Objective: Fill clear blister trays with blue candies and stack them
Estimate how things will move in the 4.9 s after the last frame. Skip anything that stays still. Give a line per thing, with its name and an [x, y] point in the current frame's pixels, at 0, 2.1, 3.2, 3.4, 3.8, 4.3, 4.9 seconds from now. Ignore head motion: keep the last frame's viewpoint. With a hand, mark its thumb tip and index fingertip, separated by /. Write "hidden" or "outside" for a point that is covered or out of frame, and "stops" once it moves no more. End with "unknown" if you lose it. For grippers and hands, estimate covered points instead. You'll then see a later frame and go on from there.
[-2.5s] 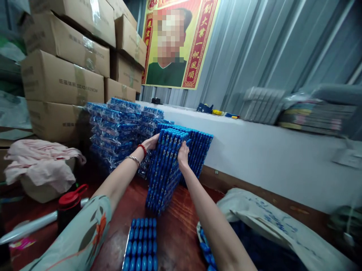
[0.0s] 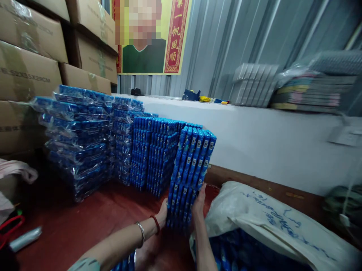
tall stack of filled blue candy trays: [189, 177] [184, 163] stops
full tray of blue candies: [124, 263] outside [150, 246] [146, 243] [147, 249] stops
left hand: [173, 197]/[175, 204] outside [149, 248]/[145, 225] [146, 241]/[144, 222] outside outside outside

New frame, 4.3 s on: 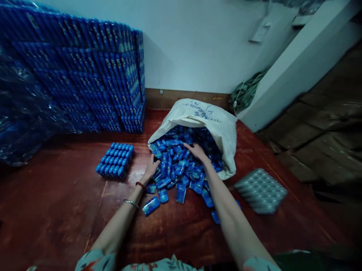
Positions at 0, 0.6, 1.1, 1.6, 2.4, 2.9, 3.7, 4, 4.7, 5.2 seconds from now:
clear blister tray: hidden hidden hidden hidden [260, 189] [152, 236] [149, 229] [145, 230] [146, 234] [146, 234]
left hand: [159, 160]/[159, 158] [136, 183]/[132, 173] [166, 234]/[173, 215] [151, 211]/[161, 200] [151, 215]/[158, 203] [129, 210]/[137, 199] [151, 188]/[160, 178] [118, 214]/[124, 206] [126, 197]/[130, 186] [147, 199]/[149, 188]
right hand: [185, 143]/[187, 145] [153, 175]/[157, 168] [239, 186]/[253, 179] [255, 199]/[253, 197] [271, 191]/[264, 190] [170, 263]/[169, 263] [164, 247]/[162, 246] [159, 262]/[157, 251] [162, 189]/[154, 187] [170, 213]/[174, 203]

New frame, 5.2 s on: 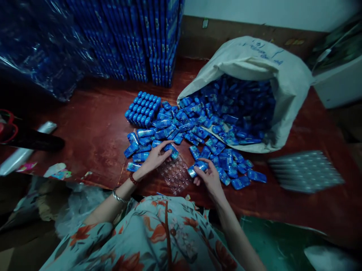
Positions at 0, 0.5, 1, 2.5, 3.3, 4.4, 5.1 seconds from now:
blue candy: [171, 151] [177, 162] [181, 153] [170, 161] stops
blue candy: [198, 169] [194, 169] [195, 164] [180, 163] stops
blue candy: hidden hidden hidden [156, 152] [168, 168] stops
blue candy: hidden hidden hidden [203, 160] [185, 170] [179, 168] [179, 168]
blue candy: hidden hidden hidden hidden hidden [142, 157] [163, 174]
blue candy: hidden hidden hidden hidden hidden [200, 149] [181, 174]
left hand: [173, 150]/[174, 142] [166, 163]/[173, 154] [175, 153]/[179, 153] [153, 154]/[156, 147] [168, 174]/[176, 169] [142, 160]/[142, 154] [167, 175]/[165, 172]
right hand: [194, 166]/[198, 160] [190, 172]/[195, 166] [194, 167]/[196, 165] [202, 161]/[204, 154] [186, 175]/[179, 170] [198, 150]/[202, 140] [189, 181]/[181, 174]

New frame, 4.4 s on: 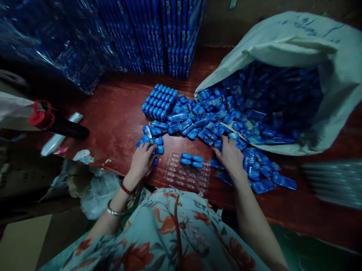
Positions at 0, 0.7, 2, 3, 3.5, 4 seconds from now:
clear blister tray: [188, 172] [188, 172] [187, 169] [183, 151] stops
blue candy: [157, 150] [177, 167] [178, 146] stops
blue candy: [218, 145] [197, 170] [190, 148] stops
blue candy: hidden [151, 160] [147, 160] [181, 167] [186, 164] [179, 153]
blue candy: hidden hidden [222, 161] [198, 167] [196, 165] [192, 156]
left hand: [156, 152]/[156, 146] [181, 169]/[179, 166] [167, 166]/[170, 154] [174, 170]/[181, 167] [179, 170]/[185, 168] [156, 145]/[157, 138]
right hand: [214, 146]/[220, 137] [203, 177]/[196, 170] [221, 163]/[223, 159] [196, 172]/[188, 167] [192, 174]/[187, 164] [221, 177]/[220, 168]

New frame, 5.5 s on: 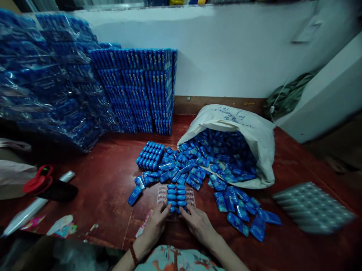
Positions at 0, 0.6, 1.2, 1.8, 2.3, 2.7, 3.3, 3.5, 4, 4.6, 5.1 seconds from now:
blue candy: hidden hidden hidden [142, 192] [165, 213] [163, 219] [170, 211] [170, 212] [171, 210] [171, 214] [171, 214]
blue candy: hidden hidden hidden hidden hidden hidden hidden hidden [192, 183] [202, 206] [183, 216]
left hand: [164, 212]/[173, 204] [168, 209]/[177, 205] [164, 211]/[169, 197] [146, 193]/[145, 188] [160, 215]/[168, 209] [163, 226]/[164, 220] [166, 221]/[177, 214] [166, 217]/[177, 211] [171, 215]/[179, 209] [163, 192]/[164, 188] [164, 195]/[174, 187]
right hand: [184, 213]/[179, 207] [185, 212]/[177, 205] [188, 210]/[182, 200] [198, 186]/[199, 179] [193, 187]/[190, 179] [206, 196]/[208, 197] [199, 189]/[196, 184] [201, 191]/[196, 188] [196, 184]/[193, 179] [202, 204]/[202, 196] [187, 219]/[180, 215]

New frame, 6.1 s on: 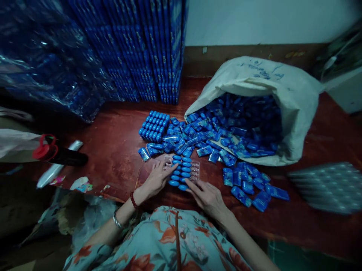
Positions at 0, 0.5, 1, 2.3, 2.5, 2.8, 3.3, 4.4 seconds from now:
clear blister tray: [180, 174] [174, 179] stops
blue candy: hidden [145, 154] [154, 162] [166, 160] stops
blue candy: hidden [203, 152] [202, 166] [195, 163] [195, 162] [194, 165] stops
left hand: [167, 171]/[176, 163] [151, 156]/[145, 151] [157, 163]/[156, 158] [166, 162]/[173, 161] [166, 162]/[173, 160] [153, 153]/[156, 146] [151, 149]/[152, 146] [159, 169]/[167, 167]
right hand: [191, 187]/[186, 177] [205, 154]/[205, 149] [205, 169]/[204, 163] [199, 165]/[192, 163] [199, 164]/[190, 163] [198, 156]/[194, 154] [199, 148]/[199, 144] [201, 174]/[193, 170]

